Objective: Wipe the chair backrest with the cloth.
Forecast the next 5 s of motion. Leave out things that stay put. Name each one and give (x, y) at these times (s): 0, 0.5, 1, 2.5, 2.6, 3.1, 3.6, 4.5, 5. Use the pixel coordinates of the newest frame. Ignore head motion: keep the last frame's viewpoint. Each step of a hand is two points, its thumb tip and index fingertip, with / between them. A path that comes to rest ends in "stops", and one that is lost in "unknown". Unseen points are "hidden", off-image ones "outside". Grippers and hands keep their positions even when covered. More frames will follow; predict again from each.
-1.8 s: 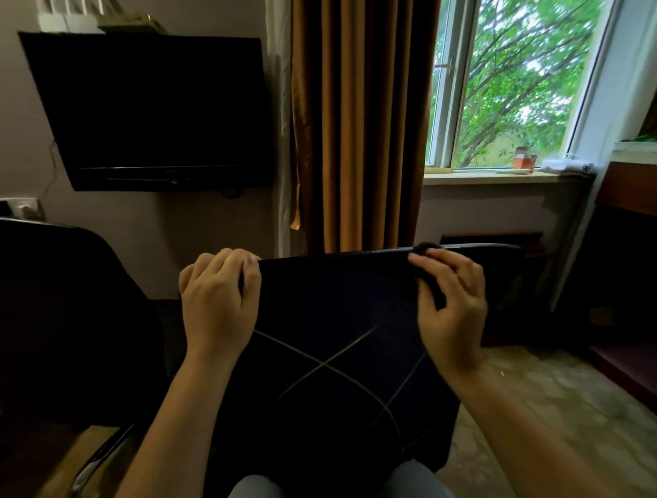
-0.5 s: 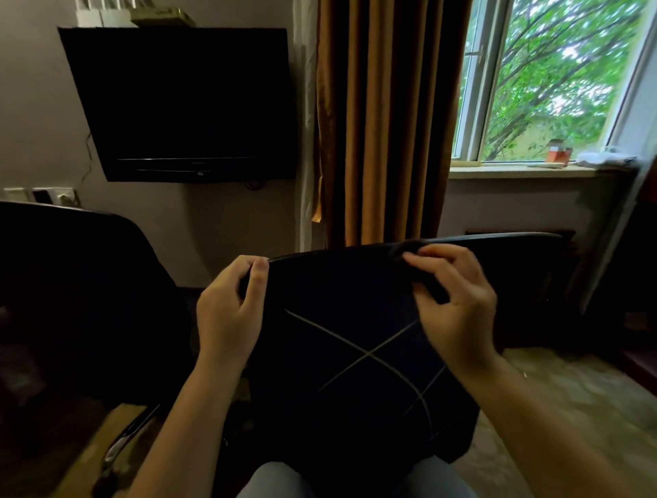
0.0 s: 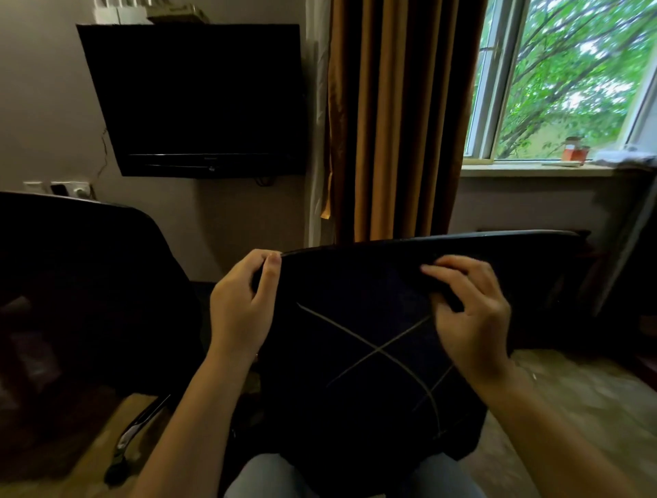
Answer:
black office chair with crossed lines on its backrest: (380, 344) (386, 365) (434, 333) (395, 344) (395, 345) (373, 353) (403, 344) (392, 344) (384, 345)
small dark cloth: (431, 275) (374, 320) (340, 295) (289, 334) (299, 352) (371, 274) (431, 280) (415, 261) (427, 285)
left hand: (272, 252)/(286, 260) (301, 265)/(309, 263) (282, 263)/(312, 268) (247, 271)/(300, 272) (266, 272)/(303, 271) (319, 291)/(310, 276) (315, 287)/(310, 271) (345, 247)/(346, 251) (318, 241)/(325, 249)
right hand: (436, 281)/(432, 265) (385, 321)/(372, 314) (345, 303)/(336, 289) (296, 342)/(286, 330) (311, 363)/(292, 353) (372, 287)/(369, 271) (438, 288)/(427, 273) (418, 275)/(413, 255) (434, 293)/(423, 275)

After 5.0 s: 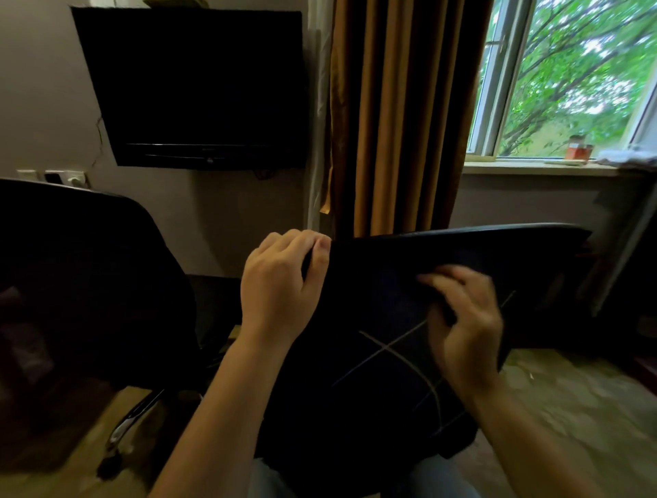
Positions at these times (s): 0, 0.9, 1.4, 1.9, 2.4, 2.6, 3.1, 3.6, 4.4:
black office chair with crossed lines on its backrest: (385, 344) (375, 339) (374, 343) (377, 344) (376, 339) (374, 340) (370, 339) stops
small dark cloth: (431, 282) (418, 255) (392, 315) (392, 311) (410, 279) (388, 317) (403, 268) (401, 296) (372, 260)
left hand: (318, 234)/(325, 242) (300, 233)/(306, 241) (286, 231)/(296, 239) stops
right hand: (438, 290)/(427, 272) (428, 271)/(418, 254) (400, 323)/(383, 316) (405, 317)/(386, 311) (415, 288)/(403, 270) (400, 327)/(381, 317) (411, 282)/(403, 261) (405, 312)/(393, 290) (384, 275)/(377, 251)

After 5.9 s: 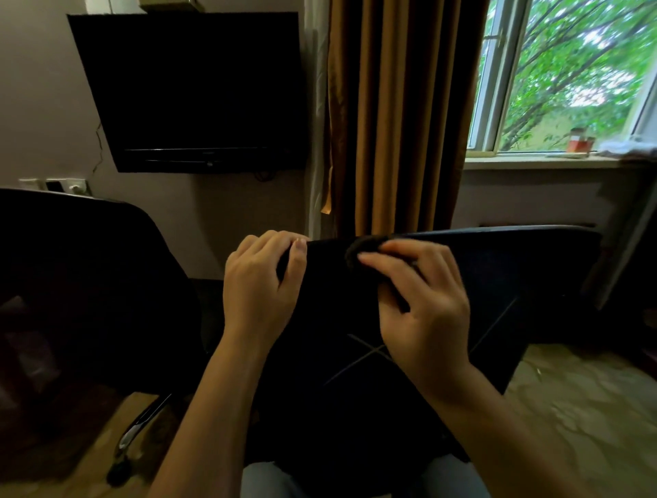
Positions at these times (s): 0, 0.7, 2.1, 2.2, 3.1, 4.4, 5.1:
black office chair with crossed lines on its backrest: (372, 344) (364, 356) (370, 353) (375, 348) (391, 341) (376, 343) (379, 342)
small dark cloth: (368, 255) (352, 286) (372, 319) (379, 292) (415, 246) (395, 313) (408, 294)
left hand: (295, 235)/(304, 241) (294, 236)/(304, 242) (296, 235)/(304, 240) (296, 236)/(304, 241) (339, 210)/(328, 235) (336, 222)/(330, 243) (334, 220)/(330, 241)
right hand: (381, 269)/(374, 247) (359, 299)/(347, 284) (380, 332)/(362, 316) (386, 304)/(369, 285) (438, 256)/(421, 240) (402, 324)/(385, 314) (416, 304)/(400, 295)

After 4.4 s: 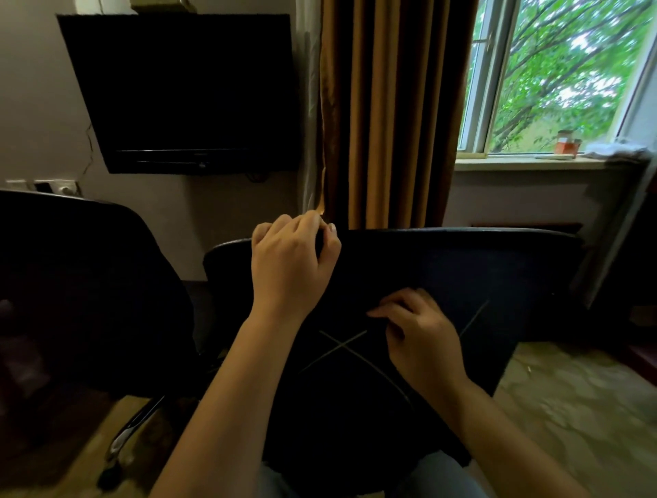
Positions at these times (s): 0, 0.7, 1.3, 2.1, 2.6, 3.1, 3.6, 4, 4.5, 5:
small dark cloth: (384, 310) (396, 292) (400, 322) (419, 282) (402, 328) (418, 293) (427, 244) (402, 325) (418, 311) (431, 244)
left hand: (325, 221)/(319, 242) (323, 220)/(319, 241) (323, 220)/(318, 241) (320, 220)/(315, 239) (300, 215)/(296, 234) (375, 236)/(370, 224) (356, 232)/(354, 226) (344, 231)/(345, 226) (340, 227)/(341, 223) (337, 228)/(341, 225)
right hand: (391, 321)/(374, 312) (404, 302)/(388, 292) (410, 333)/(391, 325) (431, 289)/(413, 278) (407, 348)/(388, 336) (427, 292)/(411, 290) (445, 254)/(430, 238) (408, 337)/(389, 329) (425, 321)/(407, 309) (449, 256)/(434, 239)

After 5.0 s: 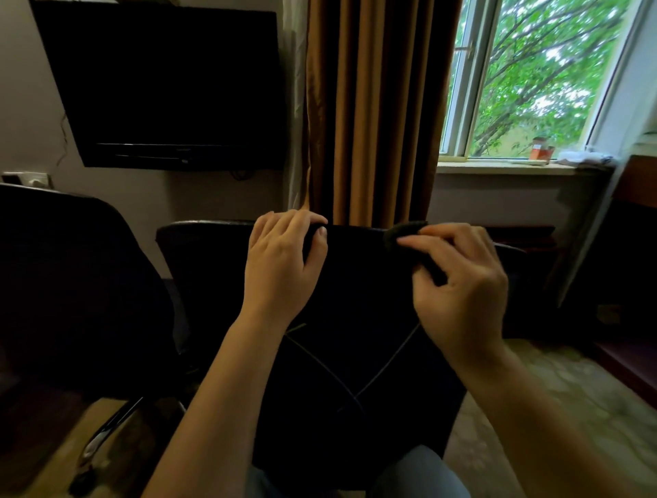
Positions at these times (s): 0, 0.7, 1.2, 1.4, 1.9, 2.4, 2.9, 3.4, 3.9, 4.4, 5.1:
black office chair with crossed lines on its backrest: (334, 334) (347, 338) (344, 343) (342, 338) (341, 346) (341, 345) (342, 340) (340, 344) (339, 344) (336, 342) (332, 345)
small dark cloth: (410, 241) (428, 254) (417, 296) (429, 243) (424, 279) (424, 336) (446, 288) (451, 297) (457, 324) (459, 321) (471, 337)
left hand: (319, 225)/(324, 223) (365, 222)/(344, 220) (366, 235)/(362, 228) (355, 230)/(352, 227) (356, 230)/(352, 227) (357, 232)/(352, 228) (356, 230)/(351, 227) stops
right hand: (427, 253)/(412, 236) (450, 267)/(430, 252) (424, 307)/(406, 297) (446, 256)/(429, 241) (435, 291)/(417, 275) (430, 356)/(413, 342) (458, 290)/(441, 280) (463, 302)/(443, 290) (461, 326)/(444, 323) (469, 324)/(451, 318) (477, 338)/(462, 333)

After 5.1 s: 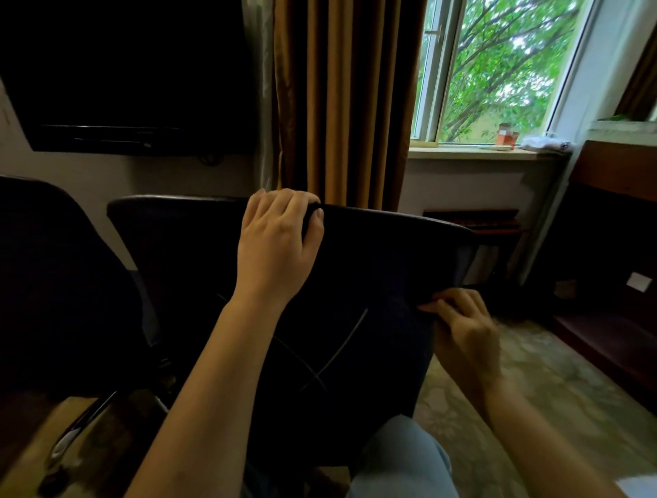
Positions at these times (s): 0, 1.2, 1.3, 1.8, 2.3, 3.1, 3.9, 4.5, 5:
black office chair with crossed lines on its backrest: (298, 318) (311, 321) (314, 320) (333, 332) (317, 308) (319, 285) stops
small dark cloth: (434, 308) (456, 284) (442, 311) (457, 311) (419, 353) (421, 319) (426, 320) (412, 323) (384, 327)
left hand: (316, 208)/(312, 203) (318, 217)/(311, 202) (320, 216)/(313, 201) (318, 271)/(305, 219) (296, 371)/(288, 334) (298, 359)/(287, 327) (294, 360)/(277, 328) (295, 362)/(281, 329) (299, 365)/(287, 331)
right hand: (440, 308)/(426, 305) (457, 288)/(451, 271) (442, 313)/(434, 301) (447, 313)/(452, 290) (400, 360)/(416, 333) (393, 331)/(413, 307) (417, 330)/(431, 312) (400, 335)/(411, 316) (368, 344)/(367, 324)

